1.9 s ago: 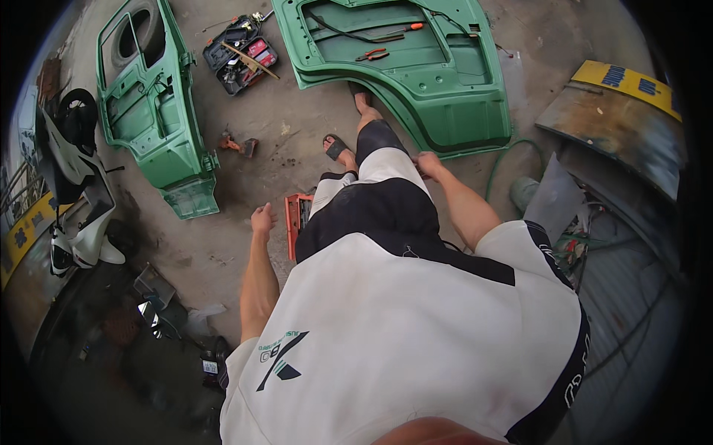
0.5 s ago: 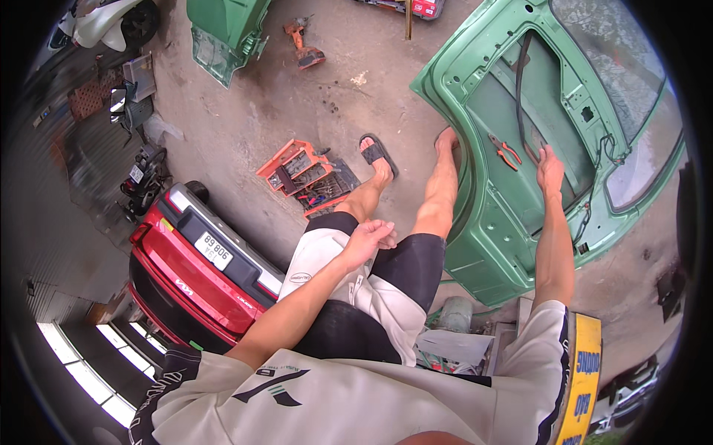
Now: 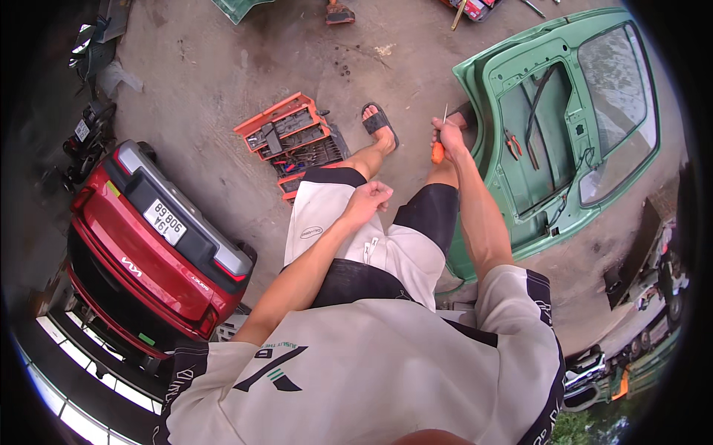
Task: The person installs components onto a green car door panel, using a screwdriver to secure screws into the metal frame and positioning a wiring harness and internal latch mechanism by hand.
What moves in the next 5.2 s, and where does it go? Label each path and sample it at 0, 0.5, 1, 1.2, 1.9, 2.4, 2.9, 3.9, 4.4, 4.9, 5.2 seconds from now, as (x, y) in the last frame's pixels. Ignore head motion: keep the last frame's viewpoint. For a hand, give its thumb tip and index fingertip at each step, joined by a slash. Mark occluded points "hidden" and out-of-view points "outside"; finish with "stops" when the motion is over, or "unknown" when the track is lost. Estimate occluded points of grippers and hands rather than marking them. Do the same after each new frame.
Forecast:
orange-handled screwdriver: (440, 138) (356, 114) (362, 50) (363, 13) (368, 78) (372, 82) (365, 76) (351, 69) stops
small black clips and screws: hidden hidden (338, 45) (338, 45) (344, 66) (349, 71) (346, 67) hidden hidden hidden hidden
left hand: (392, 193)/(391, 194) (323, 161)/(327, 170) (298, 20)/(296, 24) (304, 14)/(302, 16) (341, 74)/(345, 68) (346, 77)/(349, 73) (344, 74)/(346, 70) (360, 50)/(348, 49) (336, 69)/(329, 73) stops
right hand: (432, 118)/(432, 123) (348, 103)/(349, 111) (364, 50)/(363, 55) (372, 15)/(371, 19) (364, 65)/(363, 68) (366, 65)/(365, 68) (360, 60)/(359, 63) (346, 57)/(345, 62) stops

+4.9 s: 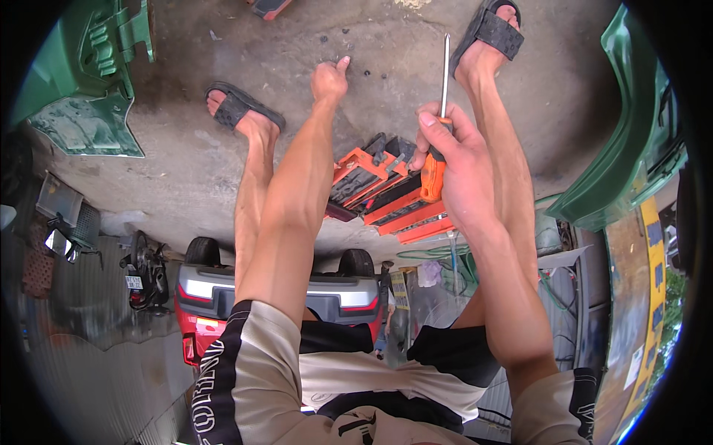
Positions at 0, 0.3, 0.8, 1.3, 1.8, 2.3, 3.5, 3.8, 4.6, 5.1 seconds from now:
orange-handled screwdriver: (442, 126) (445, 128) (430, 132) (412, 132) (415, 127) hidden (424, 122) (413, 124) (399, 127) (411, 125)
small black clips and screws: hidden hidden (334, 80) (340, 65) (344, 75) (341, 64) (346, 70) (330, 74) (341, 66) (348, 62)
left hand: (348, 58)/(340, 72) (355, 58)/(343, 70) (332, 61)/(342, 76) (344, 56)/(351, 63) (341, 59)/(354, 69) (330, 50)/(351, 54) (338, 55)/(342, 66) (322, 61)/(336, 63) (339, 56)/(334, 63) (350, 54)/(346, 64)
right hand: (424, 115)/(420, 120) (427, 117)/(422, 123) (411, 119)/(409, 124) (396, 121)/(395, 125) (399, 116)/(397, 120) unknown

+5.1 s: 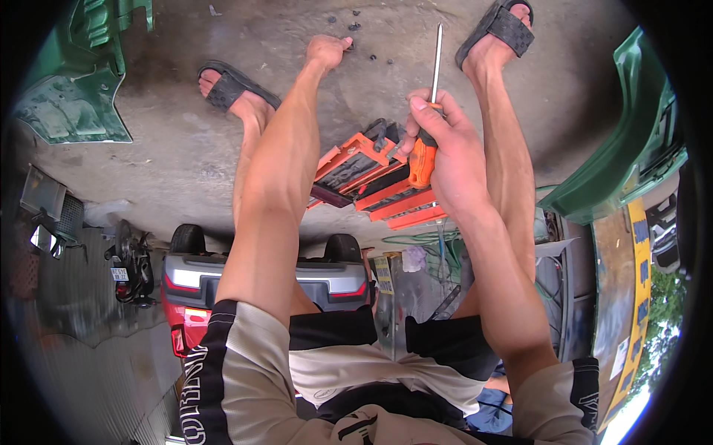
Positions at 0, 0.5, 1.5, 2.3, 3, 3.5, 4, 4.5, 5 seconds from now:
orange-handled screwdriver: (431, 113) (449, 108) (478, 118) (166, 396) (63, 339) hidden hidden hidden hidden
small black clips and screws: (351, 46) (380, 86) (406, 95) (161, 379) (86, 360) hidden hidden hidden hidden
left hand: (352, 37)/(346, 47) (381, 82)/(383, 89) (414, 95)/(407, 113) (179, 399)/(185, 383) (76, 358)/(75, 352) unknown
right hand: (415, 99)/(410, 106) (434, 93)/(428, 96) (453, 102)/(454, 111) (167, 391)/(175, 390) (68, 340)/(68, 338) unknown

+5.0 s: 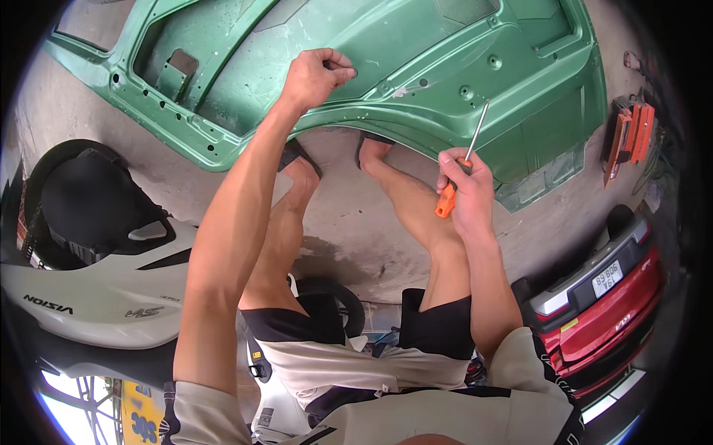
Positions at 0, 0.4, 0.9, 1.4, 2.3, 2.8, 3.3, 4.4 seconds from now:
orange-handled screwdriver: (463, 166) (523, 148) (558, 222) (544, 189) (456, 93) (437, 65) (482, 63) (509, 90)
small black clips and screws: (330, 65) (391, 54) hidden hidden (403, 49) (389, 58) (378, 66) hidden
left hand: (348, 74)/(341, 71) (391, 59)/(397, 55) (402, 72)/(412, 65) (396, 71)/(405, 59) (406, 70)/(415, 56) (406, 61)/(415, 48) (390, 67)/(402, 64) (394, 73)/(402, 62)
right hand: (449, 152)/(448, 157) (544, 134)/(533, 123) (575, 212)/(567, 206) (549, 171)/(544, 170) (429, 89)/(436, 86) (413, 67)/(422, 59) (476, 74)/(482, 45) (510, 108)/(527, 86)

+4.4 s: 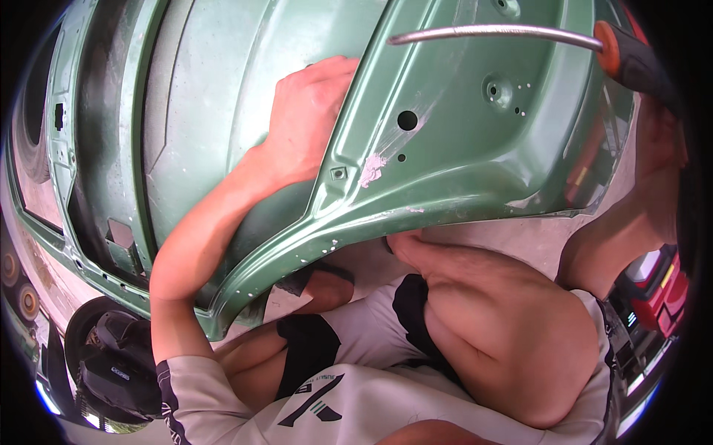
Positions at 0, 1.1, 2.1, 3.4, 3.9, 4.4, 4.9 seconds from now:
orange-handled screwdriver: (618, 53) (492, 141) (527, 97) (539, 102) (494, 99) (456, 104) (494, 89)
small black clips and screws: hidden (336, 108) hidden (397, 96) hidden hidden hidden
left hand: (368, 117)/(371, 89) (369, 123)/(357, 110) (378, 88)/(397, 74) (397, 63)/(418, 73) (388, 89)/(403, 83) (384, 88)/(399, 80) (377, 92)/(395, 84)

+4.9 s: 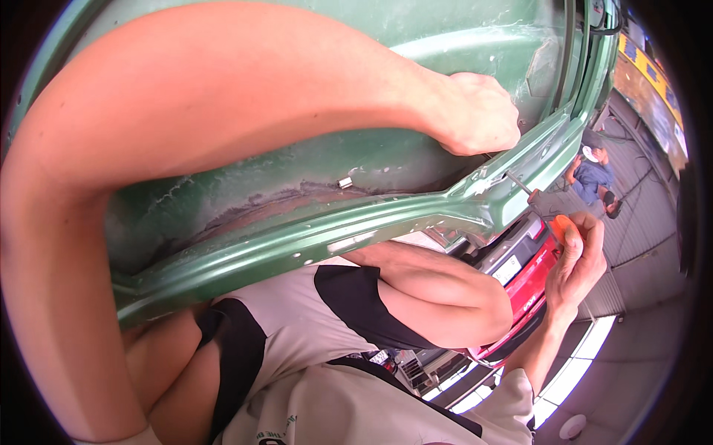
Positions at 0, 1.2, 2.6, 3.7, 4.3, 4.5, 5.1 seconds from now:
orange-handled screwdriver: (543, 204) (529, 207) (521, 199) (528, 205) (518, 193) (527, 204) (526, 206)
left hand: (474, 136)/(477, 137) (477, 136)/(482, 133) (465, 135)/(466, 128) (460, 135)/(468, 129) (467, 135)/(471, 129) (473, 140)/(475, 137) (479, 142)/(479, 137)
right hand: (568, 227)/(570, 231) (554, 229)/(553, 226) (533, 217)/(540, 230) (524, 224)/(545, 218) (529, 211)/(529, 225) (535, 222)/(547, 218) (531, 218)/(540, 233)

